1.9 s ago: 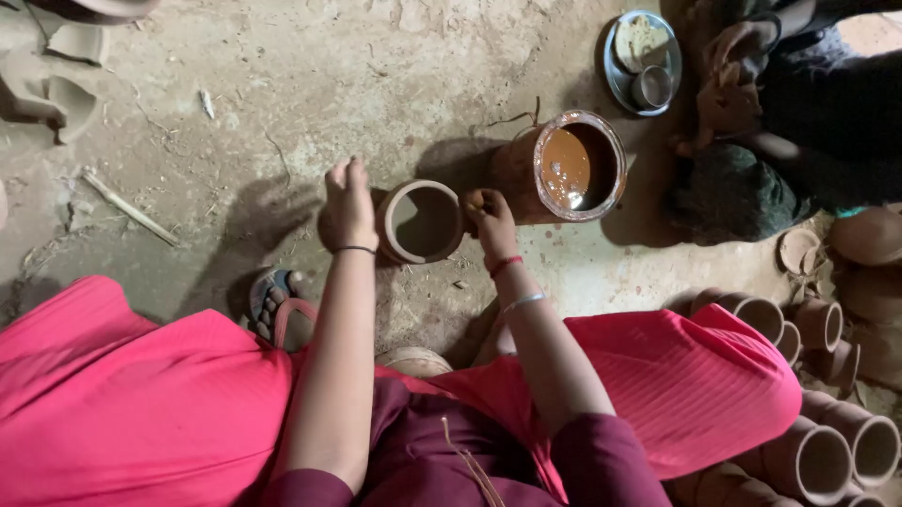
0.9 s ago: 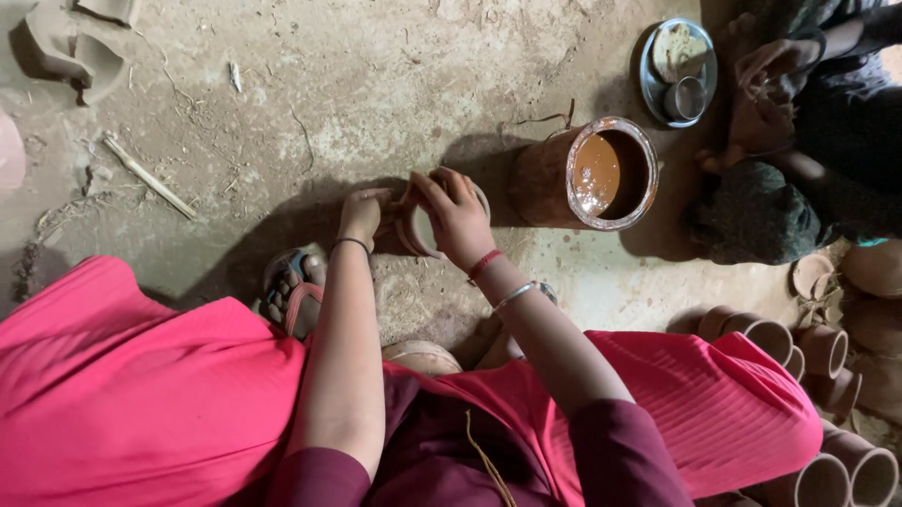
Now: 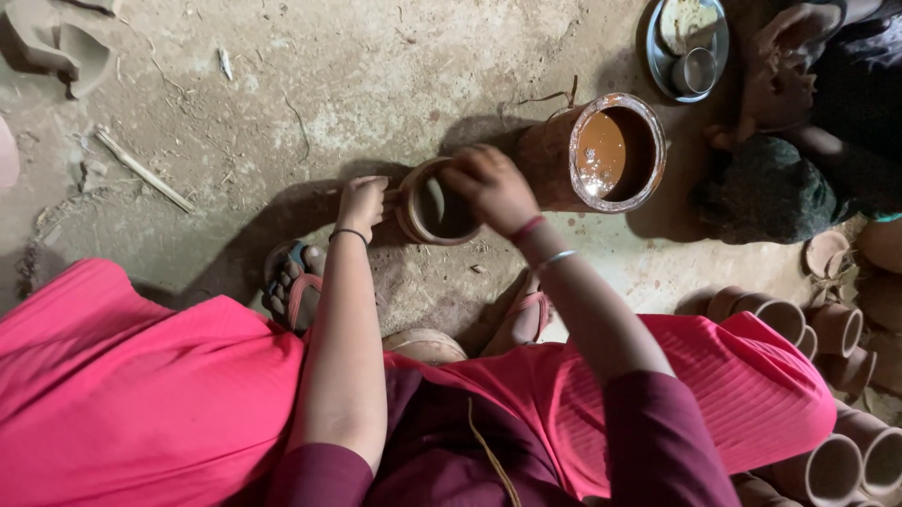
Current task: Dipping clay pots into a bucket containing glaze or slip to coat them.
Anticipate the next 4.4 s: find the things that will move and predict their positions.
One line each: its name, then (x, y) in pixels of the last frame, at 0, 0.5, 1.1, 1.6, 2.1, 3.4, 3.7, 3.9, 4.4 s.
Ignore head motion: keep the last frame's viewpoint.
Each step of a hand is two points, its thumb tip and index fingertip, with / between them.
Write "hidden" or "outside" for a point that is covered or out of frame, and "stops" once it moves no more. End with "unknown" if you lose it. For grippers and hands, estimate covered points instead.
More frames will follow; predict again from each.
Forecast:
small slip-coated clay pot: (441, 201) (438, 203) (442, 204) (443, 200) (681, 201) outside outside outside outside
slip-soaked orange sponge: (454, 175) (460, 186) (538, 197) (412, 264) stops
left hand: (383, 179)/(393, 184) (382, 175)/(367, 195) (381, 173)/(385, 180) (383, 171)/(376, 188) (384, 162)/(385, 165) (705, 330)/(663, 339) (591, 285)/(565, 306) unknown
right hand: (448, 188)/(444, 170) (460, 200)/(474, 169) (531, 211)/(526, 182) (478, 206)/(478, 206) (675, 252)/(677, 230) outside outside outside (517, 290)/(510, 266)

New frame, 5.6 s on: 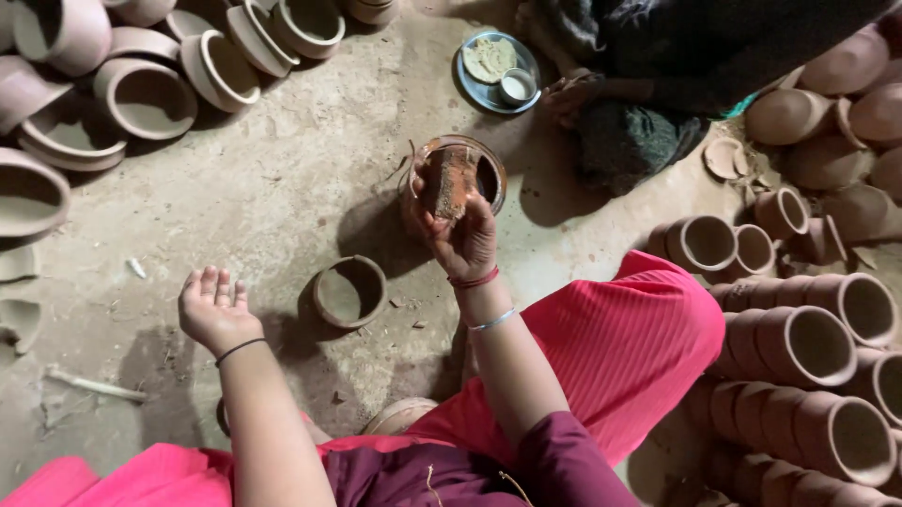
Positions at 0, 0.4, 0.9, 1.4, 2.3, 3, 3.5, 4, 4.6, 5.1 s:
slip-soaked orange sponge: (448, 183) (681, 285) (626, 422) (596, 465) (697, 141) (452, 168) (465, 113) (487, 140) (530, 112) (486, 162)
left hand: (190, 279)/(195, 272) (221, 267)/(228, 262) (241, 272)/(246, 269) (255, 271)/(263, 269) (239, 273)/(245, 270) (248, 274)/(254, 270) (245, 289)/(249, 284) stops
right hand: (460, 194)/(436, 163) (627, 292)/(616, 254) (631, 429)/(634, 415) (616, 458)/(606, 445) (751, 172)/(755, 89) (447, 179)/(452, 149) (460, 107)/(473, 89) (485, 121)/(490, 106) (543, 99)/(514, 114) (492, 140)/(509, 142)

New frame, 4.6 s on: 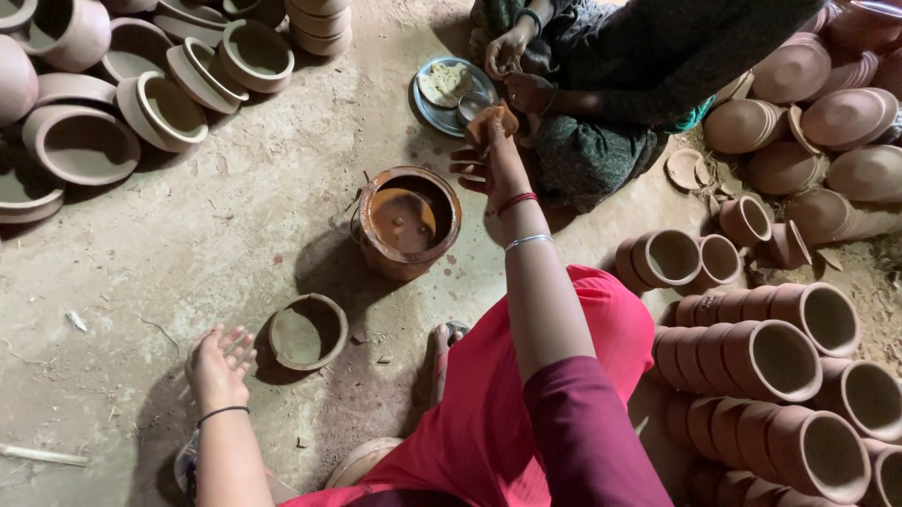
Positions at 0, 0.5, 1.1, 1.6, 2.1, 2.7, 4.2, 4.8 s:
slip-soaked orange sponge: (490, 125) (454, 176) (390, 211) (398, 231) (400, 213) (409, 207) (400, 196) (405, 187)
left hand: (216, 329)/(219, 325) (217, 329)/(219, 325) (227, 334)/(224, 330) (250, 352)/(236, 353) (260, 356)/(246, 355) (272, 353)/(263, 349) (291, 353)/(268, 343) (291, 351)/(267, 342)
right hand: (497, 113)/(473, 128) (454, 155)/(473, 156) (402, 220)/(391, 192) (404, 236)/(392, 216) (411, 213)/(393, 202) (417, 199)/(401, 203) (402, 194)/(391, 193) (411, 188)/(400, 187)

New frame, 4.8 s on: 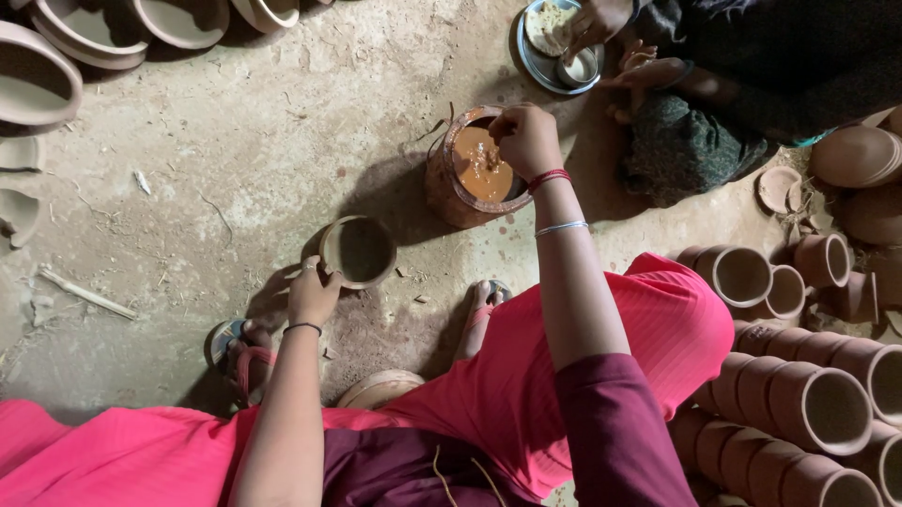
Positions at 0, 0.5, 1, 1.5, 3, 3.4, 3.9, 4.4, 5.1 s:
slip-soaked orange sponge: (500, 132) (499, 130) (502, 128) (504, 139) (514, 119) (543, 113) (582, 168) (571, 191) (545, 166)
small unglazed clay pot: (265, 10) (265, 10) (265, 10) (265, 10) (265, 10) (265, 10) (265, 10) outside (260, 13)
left hand: (338, 271)/(317, 256) (338, 273)/(316, 258) (338, 273)/(317, 258) (338, 273)/(317, 258) (341, 275)/(318, 261) (327, 277)/(323, 253) (331, 237)/(329, 224) (292, 36)/(320, 19) (314, 26)/(304, 34)
right hand: (505, 134)/(495, 131) (494, 142)/(494, 126) (505, 122)/(498, 119) (499, 125)/(503, 116) (506, 118)/(506, 112) (532, 99)/(528, 91) (586, 157)/(571, 133) (580, 186)/(566, 164) (552, 152)/(551, 139)

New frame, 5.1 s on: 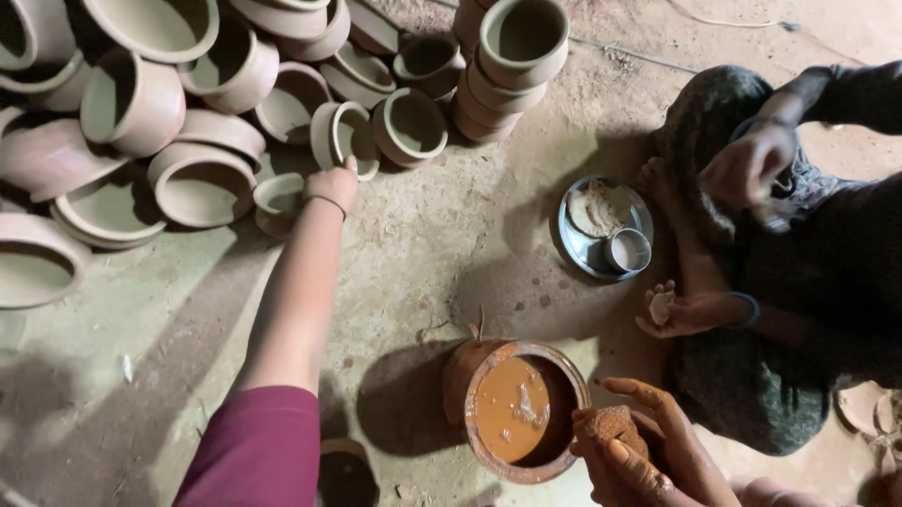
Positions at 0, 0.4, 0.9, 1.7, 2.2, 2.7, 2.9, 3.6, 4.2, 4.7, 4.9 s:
slip-soaked orange sponge: (609, 444) (618, 455) outside (609, 466) outside (522, 444) (527, 453) outside outside outside outside
small rimmed clay pot: (347, 139) (334, 188) (316, 304) (276, 473) outside outside outside outside outside outside outside
small unglazed clay pot: (282, 206) (262, 251) (220, 387) (254, 433) stops
left hand: (351, 170)/(341, 173) (325, 188)/(315, 205) (301, 323)/(315, 307) (240, 391)/(252, 384) (275, 474)/(314, 438) outside outside outside/(288, 454) outside/(317, 471) outside/(324, 484) outside/(331, 479)
right hand: (622, 440)/(616, 390) (632, 447)/(625, 393) outside/(635, 438) (609, 465)/(608, 411) outside/(450, 498) (495, 442)/(547, 405) (500, 455)/(550, 424) outside outside outside outside

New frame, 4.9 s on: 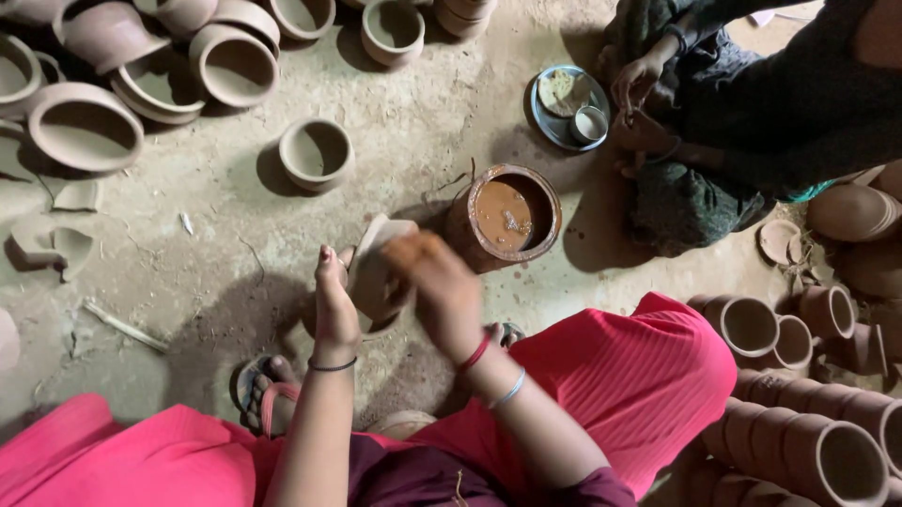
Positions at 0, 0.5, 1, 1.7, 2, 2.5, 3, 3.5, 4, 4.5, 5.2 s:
slip-soaked orange sponge: (409, 255) (457, 241) (449, 245) (394, 294) (445, 256) (435, 239) (438, 253) (454, 230) (409, 290) (431, 259) (424, 214)
small rimmed clay pot: (381, 272) (399, 262) (385, 263) (374, 278) (389, 266) (381, 264) (400, 276) (412, 267) (412, 264) (390, 214) (389, 213)
left hand: (314, 254)/(368, 247) (325, 258)/(349, 260) (345, 261)/(347, 284) (340, 239)/(365, 255) (328, 239)/(370, 247) (312, 237)/(372, 238) (333, 237)/(368, 231) (351, 250)/(396, 259) (323, 231)/(407, 245) (294, 239)/(381, 201) (385, 260)/(407, 217)
right hand: (424, 277)/(398, 245) (451, 261)/(442, 232) (438, 257)/(431, 229) (414, 300)/(386, 275) (439, 258)/(433, 228) (432, 253)/(424, 228) (446, 276)/(421, 245) (450, 247)/(435, 229) (420, 298)/(391, 278) (422, 269)/(412, 255) (419, 236)/(414, 205)

